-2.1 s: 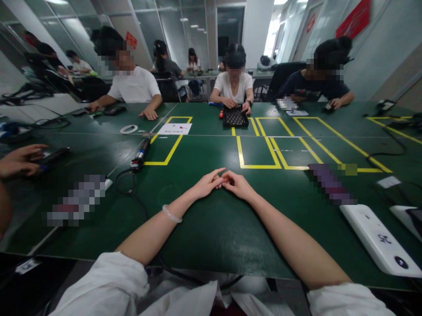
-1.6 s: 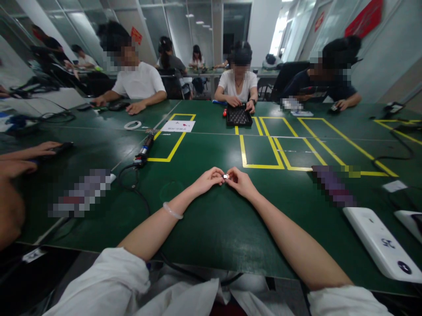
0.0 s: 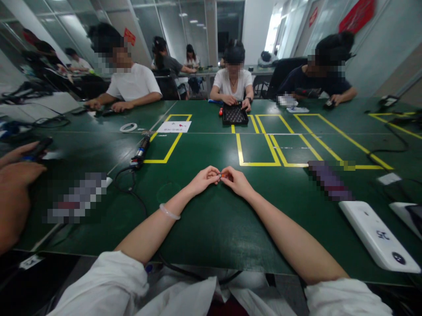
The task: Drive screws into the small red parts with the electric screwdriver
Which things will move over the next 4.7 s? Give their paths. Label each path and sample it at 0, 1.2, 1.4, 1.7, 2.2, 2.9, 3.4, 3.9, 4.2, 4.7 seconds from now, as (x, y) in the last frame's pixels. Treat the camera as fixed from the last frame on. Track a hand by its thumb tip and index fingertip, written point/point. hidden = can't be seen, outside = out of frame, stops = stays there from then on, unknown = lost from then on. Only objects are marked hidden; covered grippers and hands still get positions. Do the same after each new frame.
black and blue corded electric screwdriver: (140, 152) (140, 152) (140, 152) (140, 152) (140, 152) (141, 151) (141, 153) (171, 162) (194, 165) (212, 168)
left hand: (221, 178)/(219, 175) (220, 177)/(219, 176) (220, 176)/(219, 176) (218, 178)/(219, 176) (217, 176)/(219, 173) (150, 162)/(137, 157) (149, 162)/(137, 161) (179, 173)/(170, 165) (204, 180)/(196, 166) (221, 189)/(214, 170)

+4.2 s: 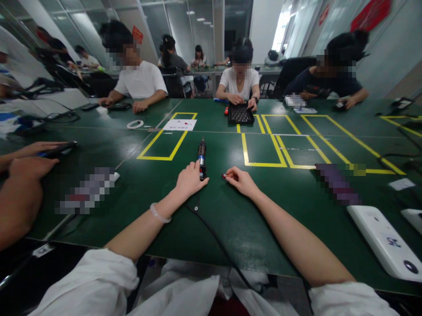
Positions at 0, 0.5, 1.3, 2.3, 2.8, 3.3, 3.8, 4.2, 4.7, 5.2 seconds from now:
black and blue corded electric screwdriver: (202, 162) (220, 166) (220, 166) (222, 166) (222, 163) (205, 160) (158, 153) (149, 149) stops
left hand: (209, 178)/(201, 164) (227, 188)/(220, 169) (227, 189)/(218, 170) (226, 189)/(220, 170) (226, 180)/(221, 167) (205, 176)/(202, 161) (160, 163)/(155, 154) (150, 160)/(147, 156) (192, 160)/(192, 159) (226, 179)/(224, 176)

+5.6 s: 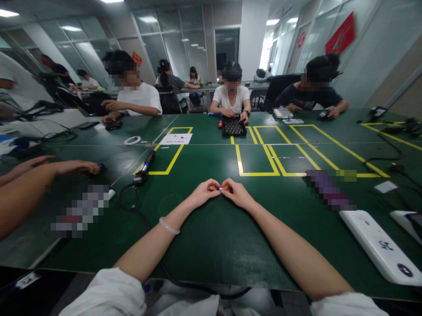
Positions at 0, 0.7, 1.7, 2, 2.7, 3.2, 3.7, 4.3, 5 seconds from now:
black and blue corded electric screwdriver: (145, 166) (145, 166) (145, 166) (145, 166) (147, 166) (167, 168) (212, 174) (219, 177) (220, 177)
left hand: (222, 192)/(220, 188) (222, 192)/(220, 188) (218, 187)/(218, 185) (190, 174)/(189, 169) (148, 181)/(140, 174) (172, 182)/(164, 175) (211, 192)/(208, 178) (218, 195)/(216, 180) (221, 194)/(216, 180)

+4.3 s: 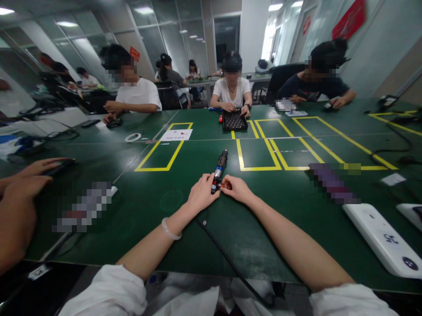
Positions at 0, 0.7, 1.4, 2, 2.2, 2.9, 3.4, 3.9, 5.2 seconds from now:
black and blue corded electric screwdriver: (218, 172) (219, 172) (218, 170) (183, 168) (163, 168) (137, 168) stops
left hand: (218, 191)/(215, 175) (221, 189)/(216, 175) (217, 187)/(214, 172) (184, 181)/(179, 170) (167, 179)/(161, 171) (141, 181)/(131, 173) (139, 178)/(131, 178) (203, 178)/(205, 177) (220, 186)/(220, 183)

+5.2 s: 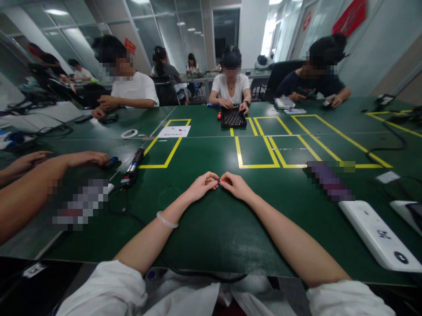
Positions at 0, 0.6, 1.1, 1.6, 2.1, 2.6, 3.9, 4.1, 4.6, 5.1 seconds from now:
black and blue corded electric screwdriver: (133, 166) (133, 166) (133, 166) (133, 166) (135, 166) (147, 165) (215, 169) stops
left hand: (218, 183)/(219, 180) (219, 184)/(218, 181) (219, 184)/(217, 182) (180, 167)/(177, 161) (147, 177)/(134, 172) (160, 175)/(148, 170) (217, 189)/(216, 171) (215, 189)/(215, 171) stops

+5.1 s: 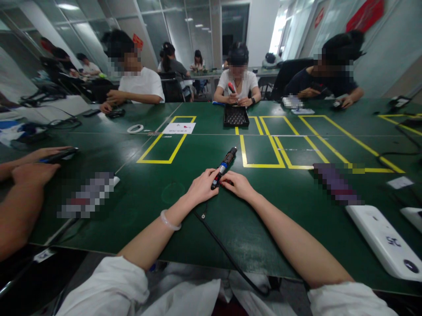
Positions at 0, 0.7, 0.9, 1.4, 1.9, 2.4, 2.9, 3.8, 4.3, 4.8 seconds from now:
black and blue corded electric screwdriver: (223, 168) (222, 167) (223, 167) (224, 166) (207, 163) (163, 157) (150, 156) stops
left hand: (217, 188)/(222, 169) (218, 188)/(221, 169) (221, 185)/(221, 169) (222, 182)/(221, 168) (207, 175)/(204, 163) (167, 166)/(160, 160) (150, 168)/(144, 162) (177, 161)/(177, 160) (222, 184)/(225, 172) (221, 183)/(222, 180)

